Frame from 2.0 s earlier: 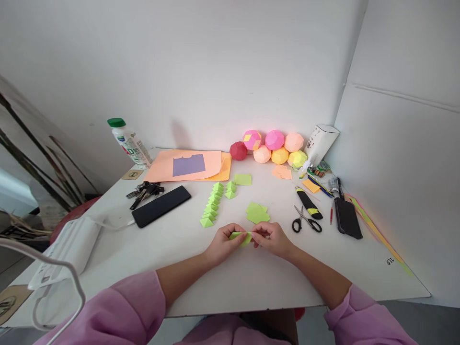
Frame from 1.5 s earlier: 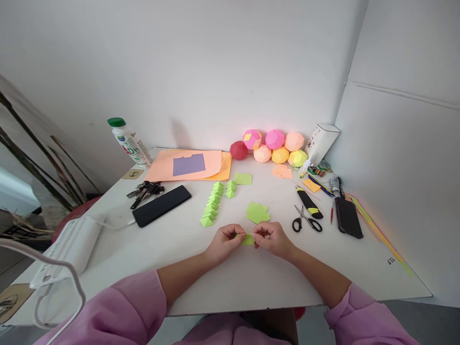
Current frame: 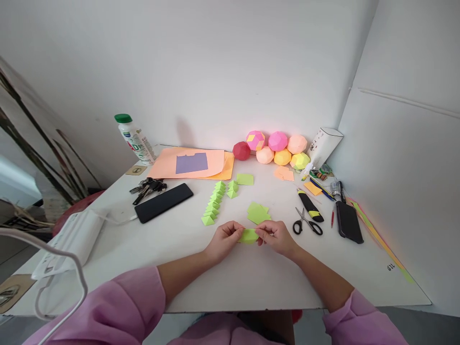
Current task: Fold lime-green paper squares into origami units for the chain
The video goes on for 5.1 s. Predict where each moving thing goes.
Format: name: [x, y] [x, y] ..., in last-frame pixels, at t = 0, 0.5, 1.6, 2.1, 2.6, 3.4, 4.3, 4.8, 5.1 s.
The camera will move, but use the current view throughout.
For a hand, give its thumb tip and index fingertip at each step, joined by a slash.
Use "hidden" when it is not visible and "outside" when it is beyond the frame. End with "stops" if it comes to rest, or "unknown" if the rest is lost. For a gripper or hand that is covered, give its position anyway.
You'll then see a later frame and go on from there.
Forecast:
left hand: [244, 228]/[242, 234] [247, 231]/[245, 237] [249, 239]/[252, 226] [246, 236]/[251, 226] [248, 235]/[255, 229] [248, 237]/[256, 234] [249, 234]/[250, 233] stops
right hand: [256, 230]/[256, 235] [253, 234]/[251, 232] [252, 235]/[250, 227] [251, 238]/[260, 240] [253, 234]/[259, 236] [254, 233]/[254, 231] [256, 228]/[257, 230] [252, 234]/[250, 234] [253, 235]/[249, 235]

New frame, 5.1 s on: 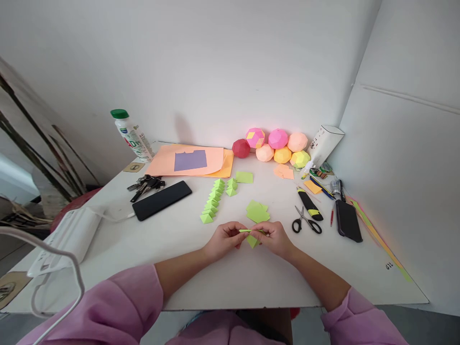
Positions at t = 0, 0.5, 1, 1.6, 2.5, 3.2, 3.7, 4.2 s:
left hand: [248, 233]/[247, 234] [247, 231]/[243, 237] [248, 236]/[246, 237] [241, 226]/[240, 229] [245, 231]/[242, 232] [243, 230]/[239, 234] [243, 226]/[242, 222] [244, 228]/[241, 224]
right hand: [252, 233]/[249, 234] [254, 232]/[252, 236] [251, 234]/[252, 238] [256, 230]/[255, 234] [257, 231]/[258, 236] [263, 227]/[263, 231] [254, 230]/[248, 225] [253, 233]/[249, 228]

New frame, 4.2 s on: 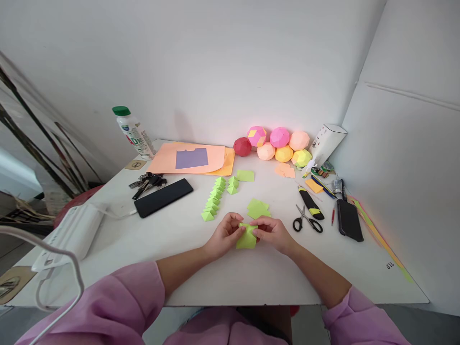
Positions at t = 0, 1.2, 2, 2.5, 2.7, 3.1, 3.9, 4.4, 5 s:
left hand: [245, 226]/[242, 222] [248, 234]/[250, 225] [247, 231]/[248, 224] [249, 232]/[250, 225] [249, 233]/[252, 231] [247, 232]/[252, 231] [248, 232]/[249, 235] [249, 233]/[242, 244] [248, 231]/[243, 235]
right hand: [253, 232]/[250, 226] [253, 231]/[250, 228] [252, 234]/[249, 228] [254, 232]/[247, 231] [253, 232]/[248, 232] [252, 231]/[250, 231] [251, 231]/[250, 234] [253, 234]/[253, 242] [253, 236]/[255, 241]

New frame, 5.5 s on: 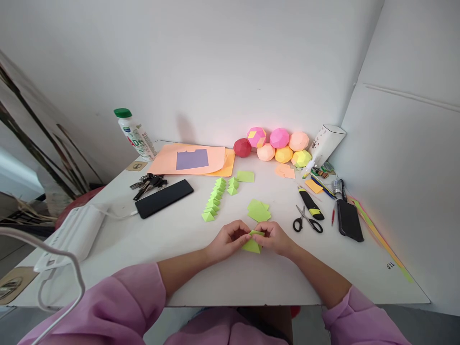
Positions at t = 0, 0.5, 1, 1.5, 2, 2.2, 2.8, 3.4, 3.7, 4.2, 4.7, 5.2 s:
lime-green origami paper square: [252, 242] [249, 229] [249, 233] [248, 233] [248, 232] [247, 232] [246, 232] [246, 232] [246, 232] [244, 229] [249, 232] [251, 235]
left hand: [250, 236]/[247, 238] [246, 226]/[243, 226] [248, 231]/[249, 226] [248, 232]/[248, 226] [248, 232]/[249, 225] [248, 233]/[249, 225] [248, 233]/[249, 225] [248, 234]/[250, 227] [249, 234]/[249, 228] [248, 231]/[250, 225] [247, 230]/[247, 227] [248, 232]/[248, 233]
right hand: [252, 236]/[258, 240] [253, 231]/[248, 223] [254, 231]/[250, 227] [253, 233]/[249, 228] [252, 233]/[249, 228] [253, 232]/[249, 228] [252, 231]/[247, 230] [252, 232]/[247, 233] [252, 232]/[247, 233] [252, 232]/[246, 230] [254, 229]/[249, 225] [253, 232]/[250, 231]

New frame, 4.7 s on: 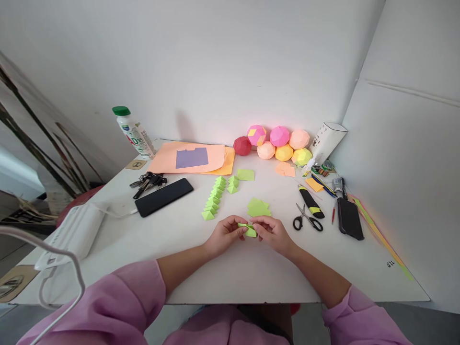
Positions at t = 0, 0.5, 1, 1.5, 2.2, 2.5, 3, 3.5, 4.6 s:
left hand: [247, 228]/[247, 225] [248, 230]/[248, 231] [247, 230]/[248, 231] [246, 229]/[246, 230] [247, 233]/[252, 231] [247, 233]/[252, 230] [249, 232]/[252, 236] [248, 233]/[244, 243] [245, 221]/[244, 236]
right hand: [254, 227]/[249, 224] [253, 231]/[250, 229] [253, 230]/[249, 228] [252, 234]/[250, 227] [252, 230]/[251, 227] [252, 230]/[252, 229] [251, 232]/[253, 235] [250, 233]/[253, 234] [254, 236]/[246, 234]

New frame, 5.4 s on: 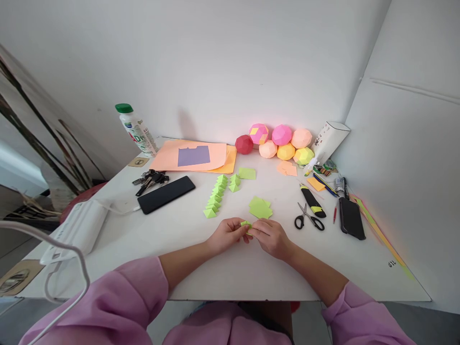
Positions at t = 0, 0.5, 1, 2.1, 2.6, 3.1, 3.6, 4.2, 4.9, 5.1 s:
left hand: [251, 225]/[249, 233] [250, 229]/[256, 230] [250, 231]/[257, 232] [253, 235]/[251, 240] [250, 230]/[246, 238] [250, 228]/[250, 235] [249, 224]/[248, 234] [248, 224]/[253, 220] [251, 234]/[255, 218] [250, 234]/[256, 221]
right hand: [256, 232]/[247, 235] [251, 228]/[254, 231] [252, 230]/[254, 231] [252, 227]/[255, 230] [252, 233]/[252, 234] [255, 231]/[254, 234] [256, 226]/[256, 225] [254, 231]/[251, 233] [252, 233]/[256, 219] [255, 235]/[254, 222]

